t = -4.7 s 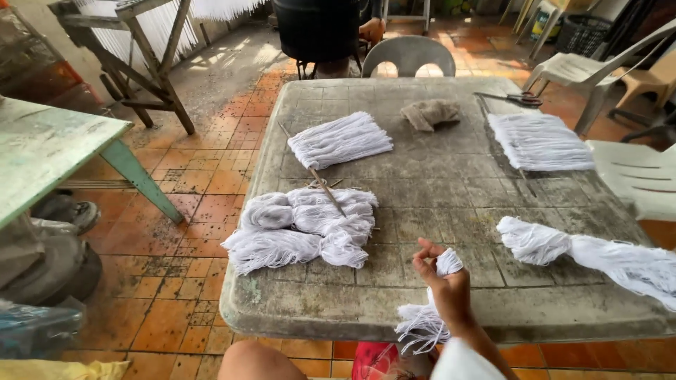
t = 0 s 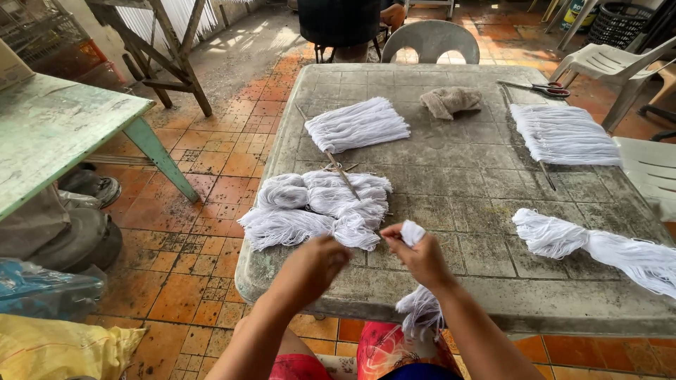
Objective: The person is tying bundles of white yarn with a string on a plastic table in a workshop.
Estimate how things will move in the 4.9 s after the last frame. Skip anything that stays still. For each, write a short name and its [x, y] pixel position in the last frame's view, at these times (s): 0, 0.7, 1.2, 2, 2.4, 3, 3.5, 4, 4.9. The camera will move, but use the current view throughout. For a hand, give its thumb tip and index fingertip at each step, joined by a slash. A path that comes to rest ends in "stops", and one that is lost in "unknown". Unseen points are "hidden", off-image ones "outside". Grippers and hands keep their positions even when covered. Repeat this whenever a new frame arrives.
small white yarn bundle: [416, 253] [410, 254] [515, 232] [460, 276] [459, 276] [461, 276] [507, 255] [412, 276] [398, 279]
left hand: [346, 263]/[349, 263] [358, 239]/[353, 218] [358, 228]/[356, 219] [288, 252]/[287, 255] [307, 278]/[303, 276] [328, 248]/[322, 250] [297, 254]/[294, 250] [379, 277]/[382, 263] [363, 269]/[361, 265]
right hand: [389, 241]/[384, 237] [389, 221]/[389, 224] [487, 239]/[485, 238] [450, 255]/[447, 258] [450, 253]/[447, 256] [451, 254]/[449, 254] [477, 238]/[489, 222] [375, 277]/[378, 248] [375, 276]/[373, 274]

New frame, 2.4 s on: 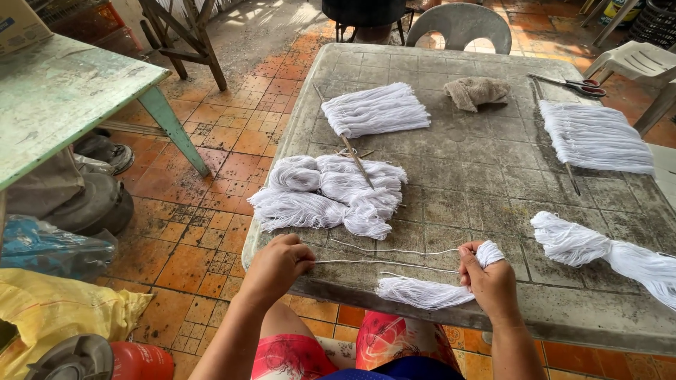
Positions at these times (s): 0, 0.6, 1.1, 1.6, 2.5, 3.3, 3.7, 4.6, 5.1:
small white yarn bundle: [470, 277] [472, 277] [526, 262] [424, 274] [408, 276] [418, 274] [407, 291] [434, 242] [432, 247]
left hand: [314, 265]/[310, 262] [337, 236]/[331, 237] [306, 240]/[303, 236] [389, 272]/[393, 258] [374, 262]/[372, 258] [383, 269]/[380, 274] [390, 274]/[389, 279] [353, 224]/[357, 219] [361, 231]/[362, 221]
right hand: [462, 253]/[459, 255] [464, 254]/[461, 253] [496, 242]/[511, 225] [385, 272]/[392, 242] [385, 270]/[383, 268] [406, 263]/[400, 274] [377, 316]/[385, 286] [395, 228]/[391, 228] [388, 232]/[393, 230]

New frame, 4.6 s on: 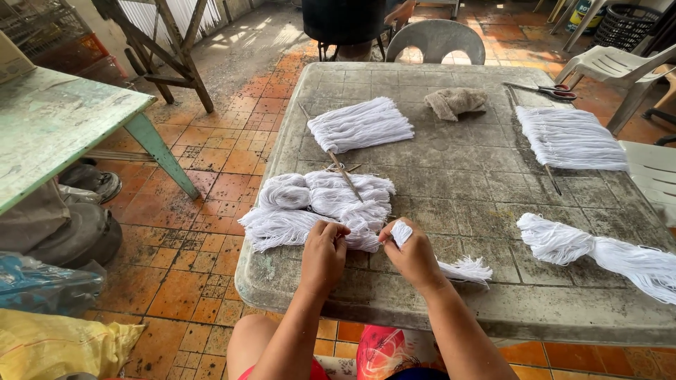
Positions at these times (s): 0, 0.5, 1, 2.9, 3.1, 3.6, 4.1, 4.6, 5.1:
small white yarn bundle: [423, 251] [421, 257] [533, 234] [453, 273] [453, 274] [453, 276] [453, 273] [450, 273] [464, 280]
right hand: [384, 240]/[380, 240] [377, 244]/[382, 241] [534, 205]/[542, 207] [439, 255]/[439, 257] [441, 257]/[440, 258] [443, 256]/[442, 259] [439, 257]/[440, 258] [418, 270]/[420, 269] [456, 258]/[454, 264]

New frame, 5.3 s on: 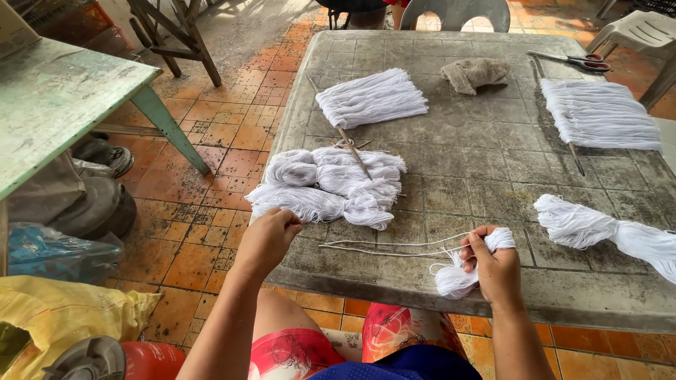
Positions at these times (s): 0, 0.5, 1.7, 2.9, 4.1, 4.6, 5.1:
small white yarn bundle: [480, 258] [480, 258] [420, 261] [408, 268] [392, 279] [528, 261] [437, 238]
left hand: [299, 228]/[297, 226] [319, 248]/[316, 249] [361, 247]/[375, 225] [371, 255]/[369, 251] [375, 258]/[374, 258] [358, 243]/[357, 242] [363, 223]/[364, 211]
right hand: [473, 234]/[473, 237] [473, 233]/[472, 234] [376, 264]/[379, 234] [384, 259]/[381, 261] [380, 299]/[378, 299] [609, 224]/[628, 200] [390, 222]/[397, 214]

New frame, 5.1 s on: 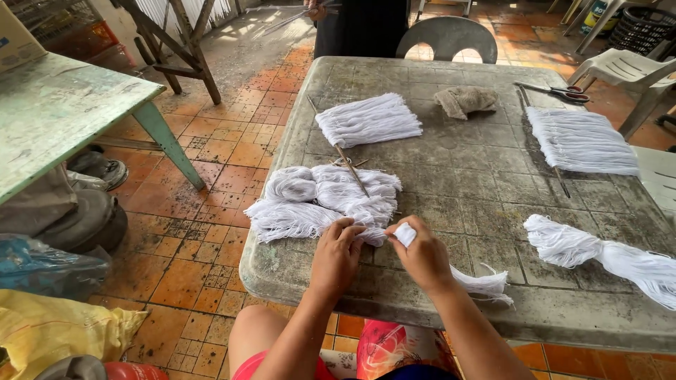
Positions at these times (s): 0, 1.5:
small white yarn bundle: [433, 256] [445, 286]
left hand: [361, 241]/[362, 229] [359, 265]/[366, 270]
right hand: [387, 240]/[394, 232] [441, 270]/[439, 269]

